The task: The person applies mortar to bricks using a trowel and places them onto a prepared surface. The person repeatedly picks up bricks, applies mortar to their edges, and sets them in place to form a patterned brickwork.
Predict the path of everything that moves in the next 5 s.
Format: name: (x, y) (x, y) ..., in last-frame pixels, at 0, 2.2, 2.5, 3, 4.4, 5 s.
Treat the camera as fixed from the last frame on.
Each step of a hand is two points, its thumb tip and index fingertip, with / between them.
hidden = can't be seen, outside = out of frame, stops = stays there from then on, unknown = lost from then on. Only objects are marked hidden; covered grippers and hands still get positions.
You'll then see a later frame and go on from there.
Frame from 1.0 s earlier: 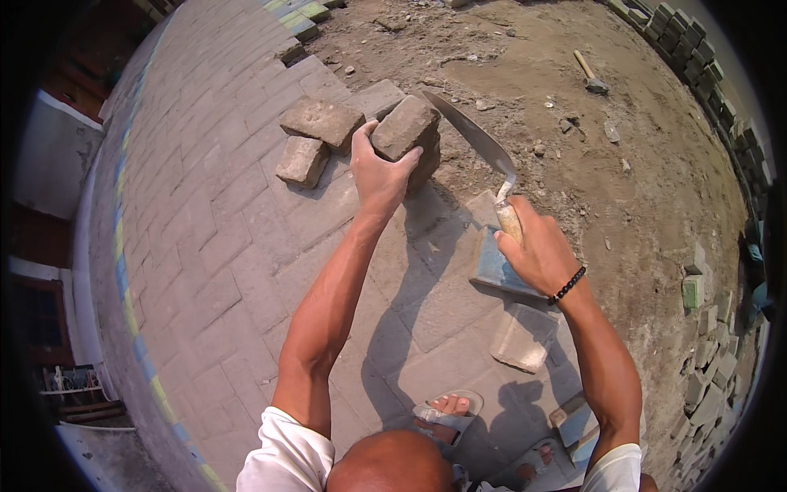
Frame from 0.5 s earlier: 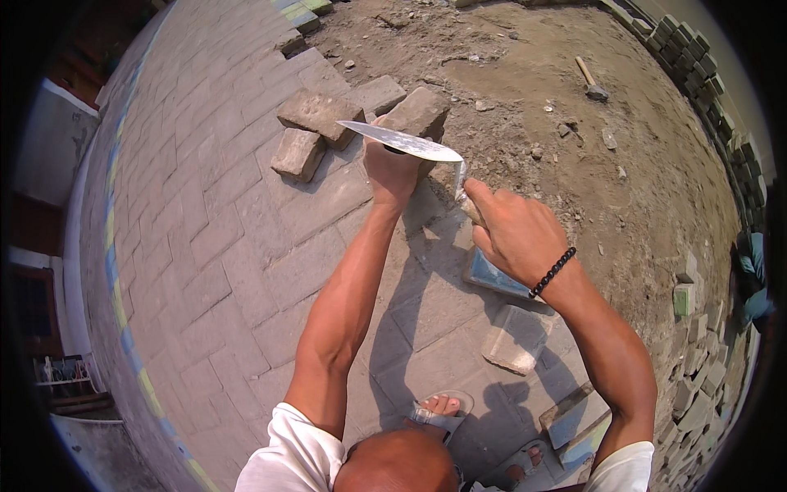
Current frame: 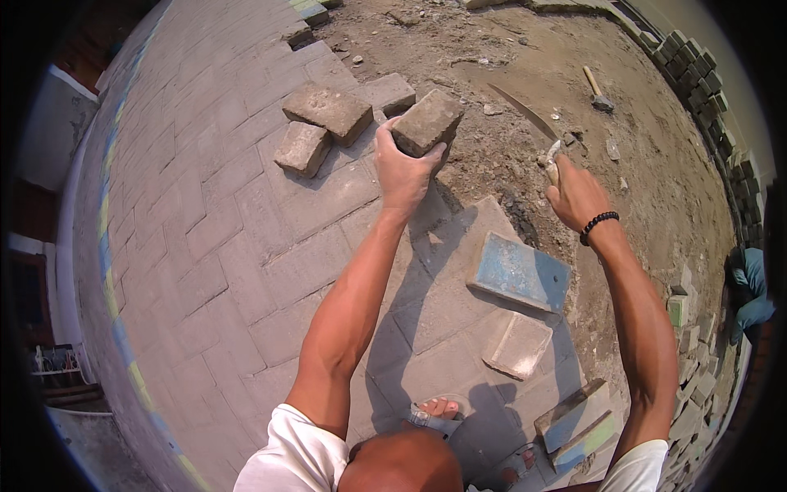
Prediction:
metal trowel with wooden handle: (541, 133) (419, 180) (438, 172) (454, 184) (422, 179) (404, 146)
green-faced paving brick: (425, 130) (381, 137) (395, 134) (391, 139) (388, 147) (373, 143)
left hand: (437, 144)/(396, 120) (371, 129)/(343, 82) (387, 145)/(387, 78) (401, 145)/(374, 87) (388, 148)/(360, 100) (379, 149)/(350, 101)
right hand: (551, 186)/(557, 169) (404, 230)/(416, 213) (424, 224)/(433, 208) (435, 235)/(445, 217) (404, 216)/(409, 212) (397, 204)/(400, 196)

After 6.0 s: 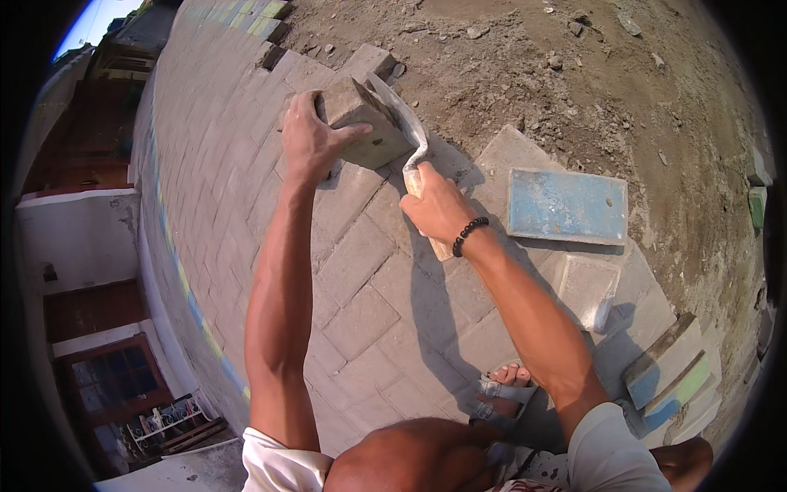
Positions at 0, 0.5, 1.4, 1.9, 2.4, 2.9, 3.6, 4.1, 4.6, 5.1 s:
metal trowel with wooden handle: (411, 135) (436, 167) (449, 151) (491, 218) (481, 231) (463, 146) (532, 151) (603, 114) (761, 299) (736, 335)
green-faced paving brick: (364, 124) (358, 129) (381, 123) (348, 182) (365, 203) (360, 200) (395, 225) (450, 211) (645, 344) (656, 328)
left hand: (367, 129)/(323, 97) (368, 112)/(327, 87) (388, 79)/(340, 77) (310, 191)/(303, 191) (359, 225)/(319, 205) (382, 226)/(341, 176) (350, 224)/(378, 200) (392, 194)/(434, 167) (634, 371)/(648, 271) (645, 353)/(666, 291)
right hand: (412, 199)/(422, 181) (434, 214)/(443, 200) (429, 215)/(438, 199) (484, 290)/(499, 257) (489, 297)/(502, 267) (469, 200)/(483, 179) (550, 271)/(559, 226) (628, 181)/(635, 160) unknown

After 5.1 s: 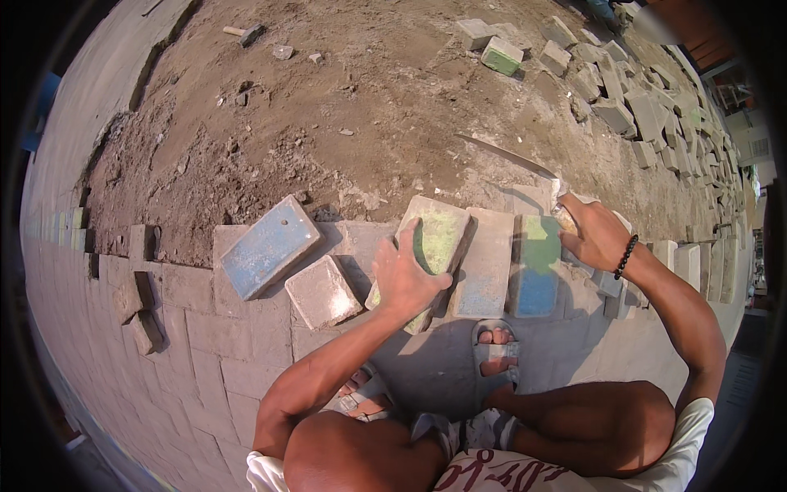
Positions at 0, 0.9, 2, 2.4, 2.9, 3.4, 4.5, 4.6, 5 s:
metal trowel with wooden handle: (535, 170) (410, 135) (302, 196) (270, 216) (220, 214) (236, 209) (244, 193) (225, 226) (229, 223)
green-faced paving brick: (424, 256) (135, 258) stops
broken half brick: (145, 332) (145, 332) (144, 330) (153, 305) (199, 241) stops
left hand: (447, 278)/(413, 221) (344, 376)/(318, 340) (170, 338)/(142, 338) (167, 317)/(169, 305) (208, 237)/(221, 232) (207, 242)/(220, 236) (229, 250)/(211, 238) (230, 252)/(214, 240) (231, 255)/(215, 244)
right hand: (571, 236)/(569, 208) (452, 192)/(437, 171) (342, 256)/(342, 219) (299, 276)/(306, 238) (242, 264)/(241, 236) (261, 255)/(261, 230) (270, 236)/(270, 216) (255, 263)/(254, 241) (259, 258)/(262, 240)

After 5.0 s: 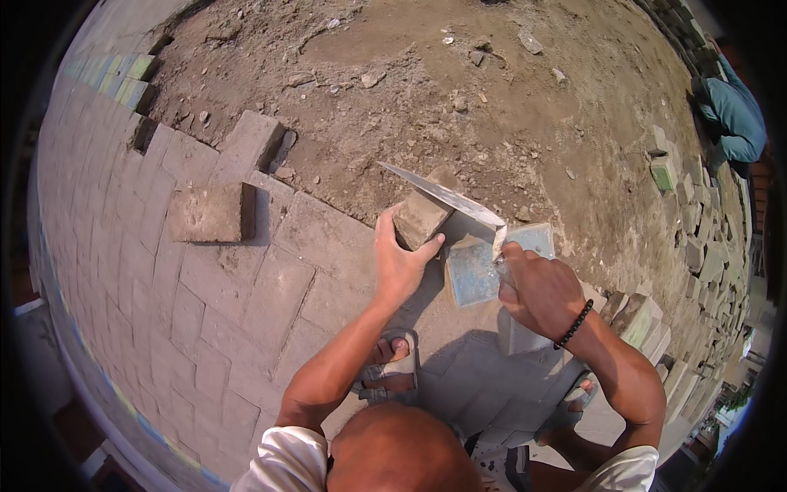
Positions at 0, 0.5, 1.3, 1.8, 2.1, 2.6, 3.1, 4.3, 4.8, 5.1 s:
metal trowel with wooden handle: (472, 212) (498, 207) (490, 204) (506, 183) (438, 250) (445, 251) (460, 249) (489, 233) (498, 227) (490, 233)
broken half brick: (424, 212) (414, 205) (417, 200) (433, 208) (419, 197) (411, 197) (431, 210) (425, 237) (405, 234) (401, 251)
left hand: (440, 241)/(408, 211) (394, 199)/(395, 188) (348, 196)/(410, 170) (374, 187)/(420, 168) (364, 191)/(408, 173) (347, 197)/(399, 175) (373, 192)/(434, 190) (374, 207)/(431, 196) (358, 212)/(414, 191) (352, 215)/(412, 198)
right hand: (513, 279)/(521, 261) (513, 286)/(524, 257) (503, 296)/(513, 264) (528, 257)/(534, 236) (501, 300)/(506, 279) (509, 304)/(511, 274) (527, 289)/(524, 261) (528, 307)/(536, 282) (533, 309)/(538, 282) (542, 292)/(544, 263)

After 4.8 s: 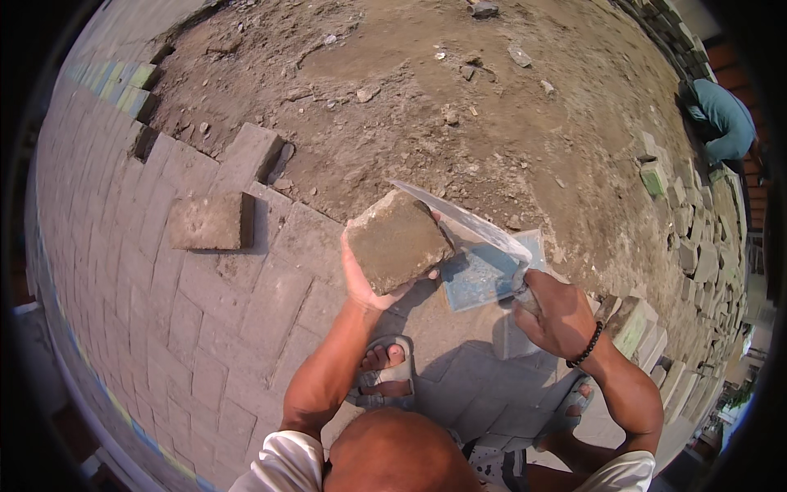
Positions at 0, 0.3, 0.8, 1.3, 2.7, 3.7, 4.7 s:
metal trowel with wooden handle: (487, 232) (480, 239) (463, 301) (445, 295) (429, 252) (467, 205) (444, 252)
broken half brick: (397, 241) (394, 257) (385, 248) (390, 232) (371, 250) (377, 239) (379, 243)
left hand: (352, 220)/(406, 199) (347, 224)/(404, 206) (337, 226)/(389, 209) (329, 220)/(376, 201) (333, 233)/(372, 214) (336, 223)/(373, 203) (350, 228)/(380, 212)
right hand: (523, 310)/(527, 283) (532, 294)/(533, 265) (495, 342)/(502, 326) (492, 336)/(497, 319) (484, 308)/(490, 284) (486, 295)/(491, 271) (508, 296)/(513, 274)

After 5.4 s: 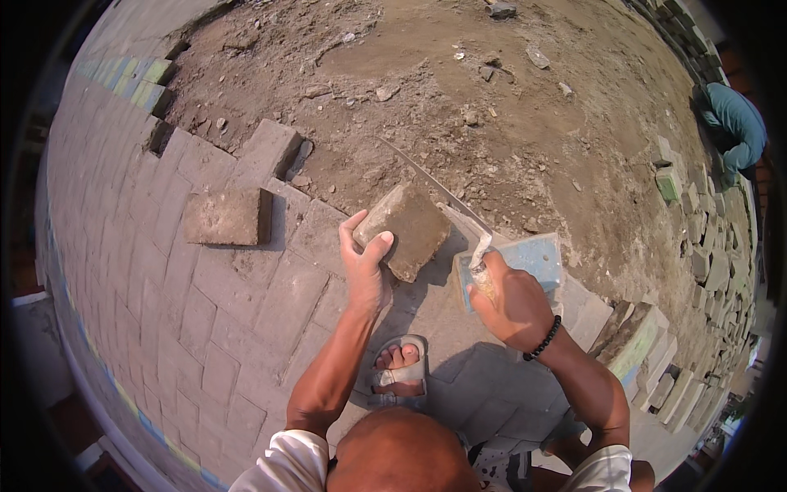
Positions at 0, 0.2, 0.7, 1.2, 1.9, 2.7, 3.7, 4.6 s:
metal trowel with wooden handle: (462, 212) (476, 209) (480, 210) (368, 199) (416, 229) (451, 194) (423, 200) (420, 196)
broken half brick: (405, 230) (409, 229) (362, 237) (346, 267) (367, 230) (383, 218) stops
left hand: (392, 233)/(370, 212) (389, 232)/(368, 212) (345, 238)/(328, 229) (357, 288)/(328, 276) (385, 249)/(343, 223) (398, 243)/(355, 221) (400, 240)/(359, 218) (398, 248)/(356, 224)
right hand: (475, 295)/(488, 273) (483, 282)/(496, 262) (478, 292)/(489, 271) (375, 277)/(376, 244) (445, 300)/(450, 271) (471, 251)/(476, 233) (452, 263)/(460, 244) (452, 270)/(459, 246)

